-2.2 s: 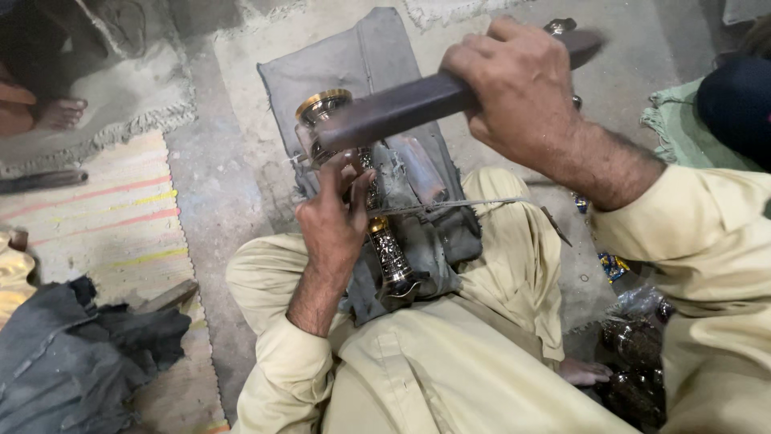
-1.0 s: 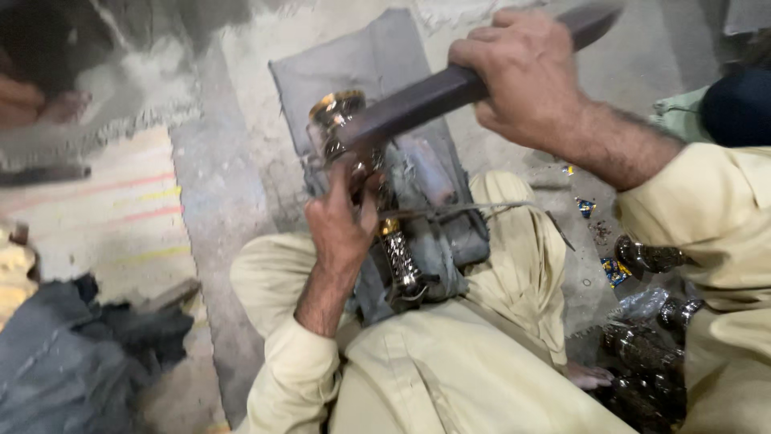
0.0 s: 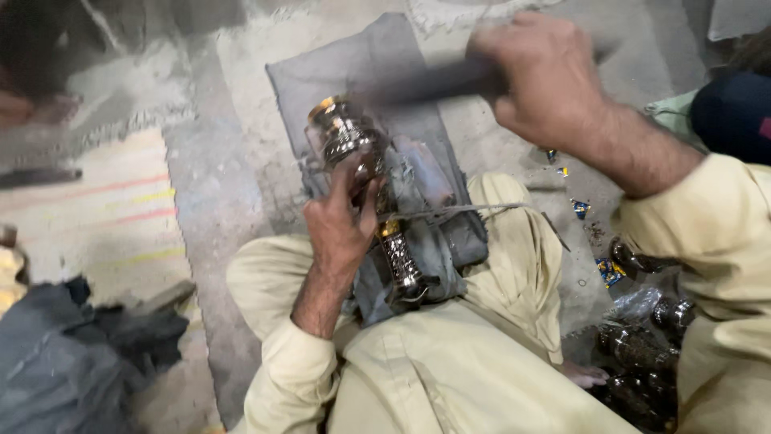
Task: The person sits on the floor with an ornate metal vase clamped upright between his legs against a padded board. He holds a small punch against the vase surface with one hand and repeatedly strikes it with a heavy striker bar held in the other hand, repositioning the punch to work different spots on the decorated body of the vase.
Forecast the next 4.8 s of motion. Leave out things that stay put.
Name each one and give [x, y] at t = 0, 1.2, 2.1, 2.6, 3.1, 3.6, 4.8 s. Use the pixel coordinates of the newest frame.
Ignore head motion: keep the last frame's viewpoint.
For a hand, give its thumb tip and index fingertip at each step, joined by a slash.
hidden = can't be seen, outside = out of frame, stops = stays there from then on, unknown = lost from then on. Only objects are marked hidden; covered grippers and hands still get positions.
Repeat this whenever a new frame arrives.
dark wooden striker bar: [482, 75] [451, 72] [466, 71] [468, 72] [458, 104] [485, 92] [515, 76]
small punch with red tip: [358, 178] [349, 183] [349, 177] [351, 178] [322, 163] [371, 166] [369, 162]
left hand: [372, 182]/[356, 152] [368, 181]/[345, 161] [365, 179]/[350, 155] [366, 177]/[343, 155] [336, 162]/[319, 141] [381, 184]/[375, 150] [383, 179]/[377, 145]
right hand: [502, 87]/[487, 68] [458, 74]/[441, 60] [472, 82]/[460, 65] [480, 74]/[465, 58] [471, 130]/[470, 109] [487, 118]/[489, 99] [509, 108]/[511, 85]

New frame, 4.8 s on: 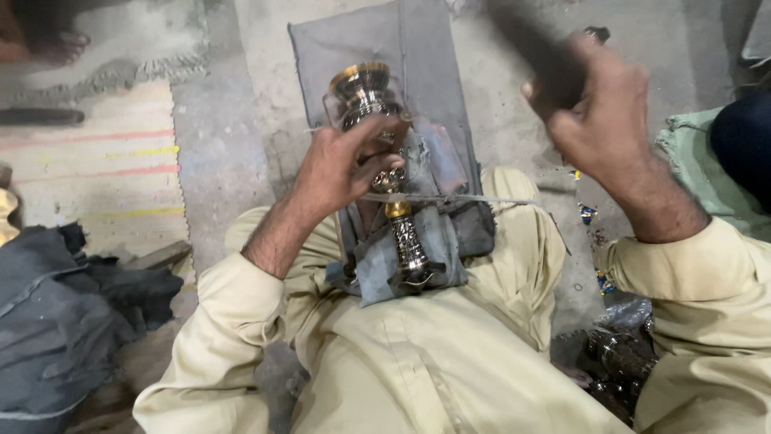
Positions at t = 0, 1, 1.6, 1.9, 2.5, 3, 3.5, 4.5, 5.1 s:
dark wooden striker bar: [554, 63] [517, 81] [525, 85] [542, 87] [541, 105] [536, 100] [541, 98] [543, 104] [547, 101]
right hand: [542, 97]/[548, 72] [542, 101]/[528, 78] [528, 95]/[532, 72] [540, 105]/[536, 90] [551, 112]/[541, 91] [539, 97]/[527, 81] [547, 94]/[536, 80] [552, 104]/[546, 85] [547, 105]/[537, 80]

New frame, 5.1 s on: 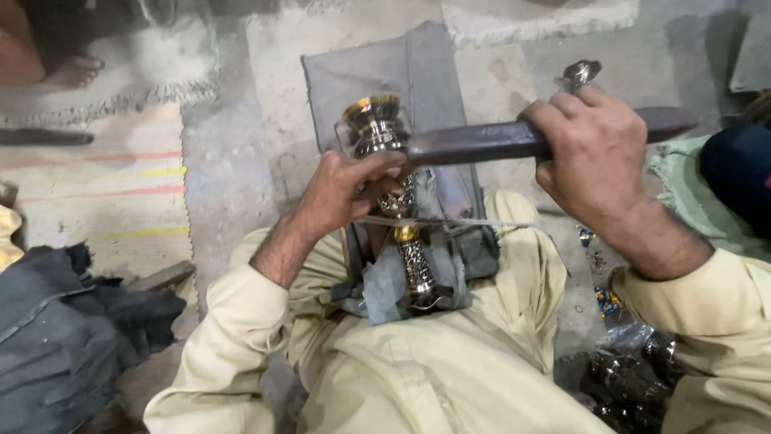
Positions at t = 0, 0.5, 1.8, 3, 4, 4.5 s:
dark wooden striker bar: [548, 136] [554, 143] [539, 122] [529, 253] [523, 249] [525, 243]
small punch with red tip: [399, 172] [397, 177] [387, 167] hidden [348, 197] [353, 163]
left hand: [397, 186]/[405, 158] [395, 187]/[407, 162] [390, 176]/[395, 144] outside [356, 206]/[348, 181] [369, 172]/[357, 147]
right hand: [548, 140]/[539, 118] [548, 144]/[543, 120] [543, 122]/[538, 110] [502, 236]/[505, 238] [495, 233]/[498, 234] [501, 232]/[499, 227]

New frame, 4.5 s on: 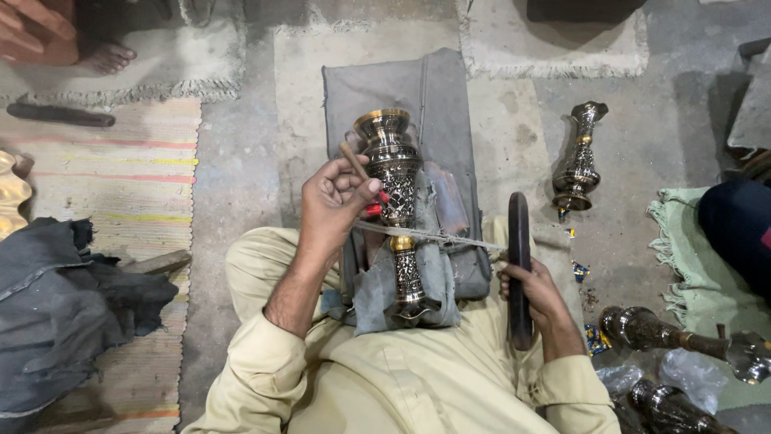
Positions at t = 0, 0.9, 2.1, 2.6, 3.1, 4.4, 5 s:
dark wooden striker bar: [519, 270] [497, 129] [497, 106] [511, 102] [494, 114] [514, 125] [525, 129]
small punch with red tip: [363, 172] [392, 168] [392, 170] [391, 171] stops
left hand: [376, 183]/[368, 158] [400, 181]/[387, 150] [398, 183]/[388, 150] [399, 185]/[385, 156] [398, 191]/[389, 162] [402, 195]/[395, 163] [398, 189]/[389, 159]
right hand: [497, 256]/[496, 252] [494, 149]/[506, 142] [512, 122]/[508, 107] [517, 122]/[513, 110] [487, 136]/[497, 120] [512, 134]/[516, 113] [530, 136]/[523, 113]

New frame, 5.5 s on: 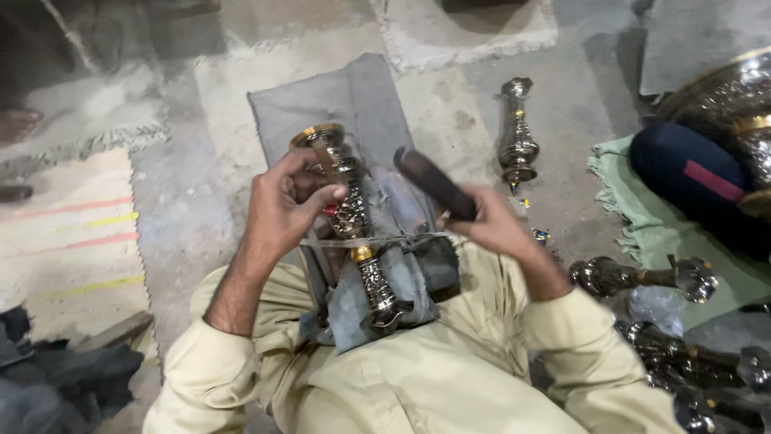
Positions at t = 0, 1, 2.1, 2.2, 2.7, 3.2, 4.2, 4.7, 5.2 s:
dark wooden striker bar: [448, 195] [507, 189] [463, 193] [490, 178] [489, 178] [485, 200] [443, 270] [455, 248] [464, 211]
small punch with red tip: [326, 176] [381, 196] [379, 194] [383, 190] [382, 193] [377, 200] [324, 183] [382, 189] [386, 187]
left hand: [340, 189]/[333, 157] [376, 214]/[386, 182] [373, 209]/[383, 181] [377, 208]/[388, 178] [373, 206]/[387, 179] [364, 206]/[386, 181] [341, 195]/[342, 156] [380, 207]/[390, 179] [380, 208]/[391, 177]
right hand: [439, 228]/[437, 204] [474, 199]/[485, 195] [473, 205]/[472, 186] [465, 189]/[476, 177] [466, 194]/[480, 178] [483, 201]/[479, 181] [418, 300]/[423, 276] [437, 265]/[436, 238] [453, 225]/[466, 198]

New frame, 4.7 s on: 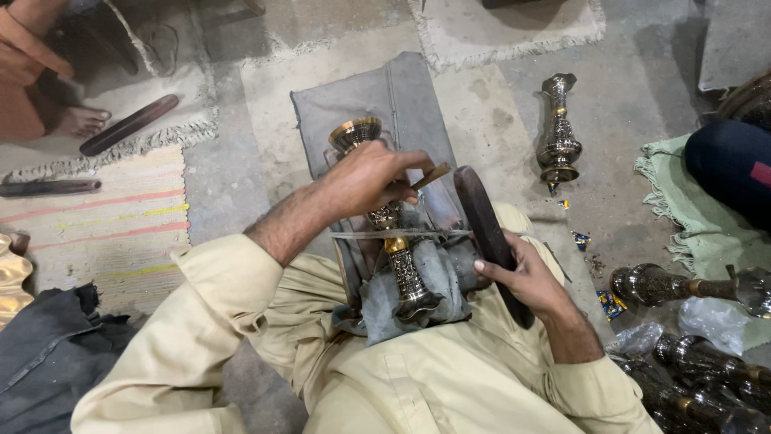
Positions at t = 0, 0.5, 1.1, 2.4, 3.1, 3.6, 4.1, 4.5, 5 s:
dark wooden striker bar: [494, 246] [505, 208] [512, 205] [531, 201] [446, 298] [439, 328] [437, 335] [433, 330] [445, 322]
small punch with red tip: [422, 182] [426, 180] [425, 186] [424, 185] [328, 168] [333, 198] [362, 251] [336, 228] [347, 238]
left hand: [418, 201]/[429, 172] [418, 202]/[431, 171] [415, 204]/[435, 177] [414, 201]/[429, 174] [341, 176]/[331, 150] [344, 205]/[333, 179] [368, 256]/[356, 227] [348, 236]/[338, 214] [357, 246]/[347, 223]
right hand: [475, 263]/[474, 236] [493, 222]/[508, 194] [495, 221]/[510, 201] [508, 221]/[528, 198] [444, 310]/[440, 284] [441, 324]/[437, 303] [439, 334]/[431, 308] [440, 323]/[428, 313] [447, 325]/[439, 303]

